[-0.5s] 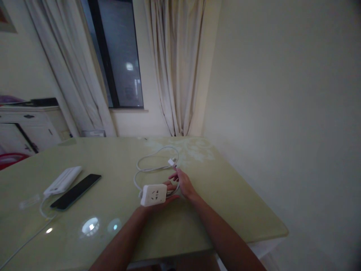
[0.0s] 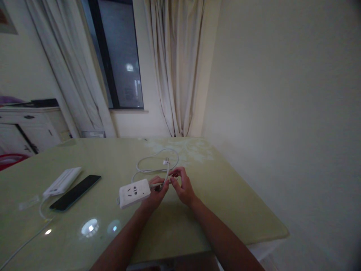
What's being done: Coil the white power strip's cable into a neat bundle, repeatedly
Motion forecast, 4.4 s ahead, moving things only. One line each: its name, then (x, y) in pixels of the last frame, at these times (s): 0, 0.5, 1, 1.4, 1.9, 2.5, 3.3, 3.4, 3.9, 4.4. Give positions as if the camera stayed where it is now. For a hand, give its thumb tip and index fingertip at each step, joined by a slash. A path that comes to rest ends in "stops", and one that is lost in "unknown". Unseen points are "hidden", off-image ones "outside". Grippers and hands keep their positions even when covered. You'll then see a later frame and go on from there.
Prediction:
white power strip with cable: (134, 193) (133, 199) (141, 218) (129, 205) (136, 191) (97, 180) (134, 161) (143, 161) (162, 165) (163, 161)
left hand: (168, 181)/(167, 185) (169, 185)/(164, 184) (170, 185)/(173, 181) (152, 174)/(160, 174) (159, 172)/(168, 171) (118, 163)/(125, 181) unknown
right hand: (172, 179)/(171, 171) (166, 186)/(166, 168) (170, 180)/(168, 180) (166, 182)/(165, 178) (168, 178)/(167, 179) (194, 176)/(195, 179) (187, 158)/(186, 161) (185, 160)/(184, 163) (181, 164)/(182, 162) (192, 166)/(192, 162)

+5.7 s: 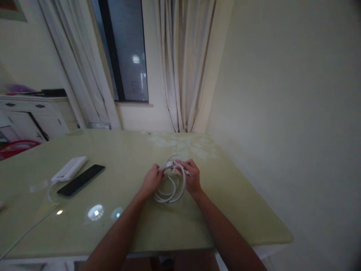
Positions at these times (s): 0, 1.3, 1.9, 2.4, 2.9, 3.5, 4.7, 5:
white power strip with cable: (172, 165) (185, 160) (184, 161) (183, 163) (208, 159) (176, 170) (143, 160) (143, 160)
left hand: (164, 170)/(161, 172) (168, 166)/(173, 168) (165, 168)/(167, 175) (162, 167)/(163, 176) (141, 161)/(139, 169) (166, 172)/(165, 161) (169, 172)/(173, 166) (180, 181)/(182, 182)
right hand: (177, 167)/(176, 161) (182, 161)/(188, 161) (179, 162)/(184, 161) (180, 166)/(188, 162) (203, 156)/(208, 158) (180, 166)/(180, 165) (163, 186)/(158, 181) (161, 190)/(154, 184)

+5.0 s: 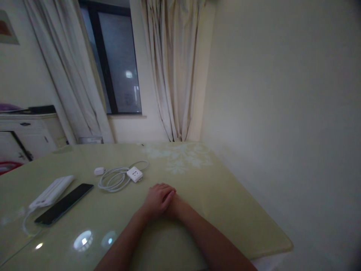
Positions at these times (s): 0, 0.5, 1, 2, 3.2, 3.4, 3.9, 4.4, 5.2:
white power strip with cable: (135, 175) (135, 175) (135, 174) (184, 180) (176, 179) (174, 179) (165, 183) (164, 184) (148, 180)
left hand: (174, 193)/(177, 194) (144, 177)/(144, 173) (127, 182)/(126, 179) (171, 197)/(175, 197) (157, 181)/(157, 177) (157, 178)/(157, 174) (156, 180)/(162, 171) (159, 179)/(162, 172) (146, 182)/(146, 180)
right hand: (155, 205)/(148, 198) (161, 188)/(160, 174) (163, 184)/(163, 173) (169, 179)/(168, 174) (168, 183)/(172, 170) (167, 184)/(170, 172) (161, 189)/(167, 168) (161, 190)/(164, 169) (166, 187)/(168, 176)

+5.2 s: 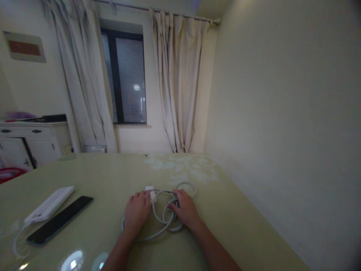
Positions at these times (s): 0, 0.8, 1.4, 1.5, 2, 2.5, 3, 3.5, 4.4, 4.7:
white power strip with cable: (150, 196) (128, 194) (120, 197) (116, 201) stops
left hand: (147, 197)/(148, 195) (130, 195)/(123, 190) (123, 200)/(120, 192) (129, 197)/(128, 190) (146, 198)/(149, 186) (151, 194)/(150, 188) (153, 201)/(159, 192) (155, 199)/(157, 194) (150, 199)/(149, 186) (150, 198)/(151, 193)
right hand: (169, 205)/(172, 192) (169, 202)/(171, 193) (169, 202)/(170, 194) (169, 202)/(170, 194) (170, 202)/(170, 194) (173, 198)/(172, 194) (172, 200)/(175, 200) stops

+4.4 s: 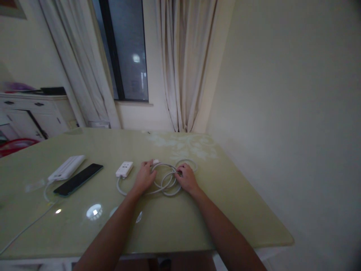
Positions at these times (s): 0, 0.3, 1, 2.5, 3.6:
left hand: (154, 170)/(152, 160) (154, 169)/(155, 165) (154, 163)/(156, 160) (160, 163)/(169, 170) (139, 166)/(135, 160)
right hand: (175, 173)/(175, 173) (175, 171)/(175, 172) (175, 171)/(176, 171) (176, 166)/(177, 166) (177, 171)/(173, 164)

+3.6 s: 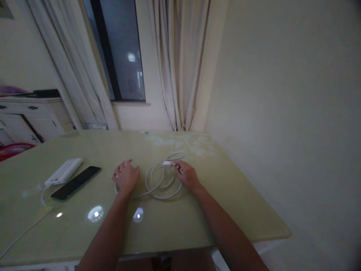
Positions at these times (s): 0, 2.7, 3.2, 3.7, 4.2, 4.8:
white power strip with cable: (124, 172) (98, 134) (134, 154) (135, 155) (128, 152) (127, 152)
left hand: (137, 166)/(133, 160) (112, 146)/(116, 137) (134, 160)/(137, 156) (177, 176)/(177, 179) (139, 157)/(146, 160) (135, 168)/(130, 152)
right hand: (176, 169)/(172, 162) (243, 121)/(246, 116) (189, 153)/(187, 150) (200, 152)/(197, 155) (190, 155)/(190, 155) (209, 156)/(210, 155)

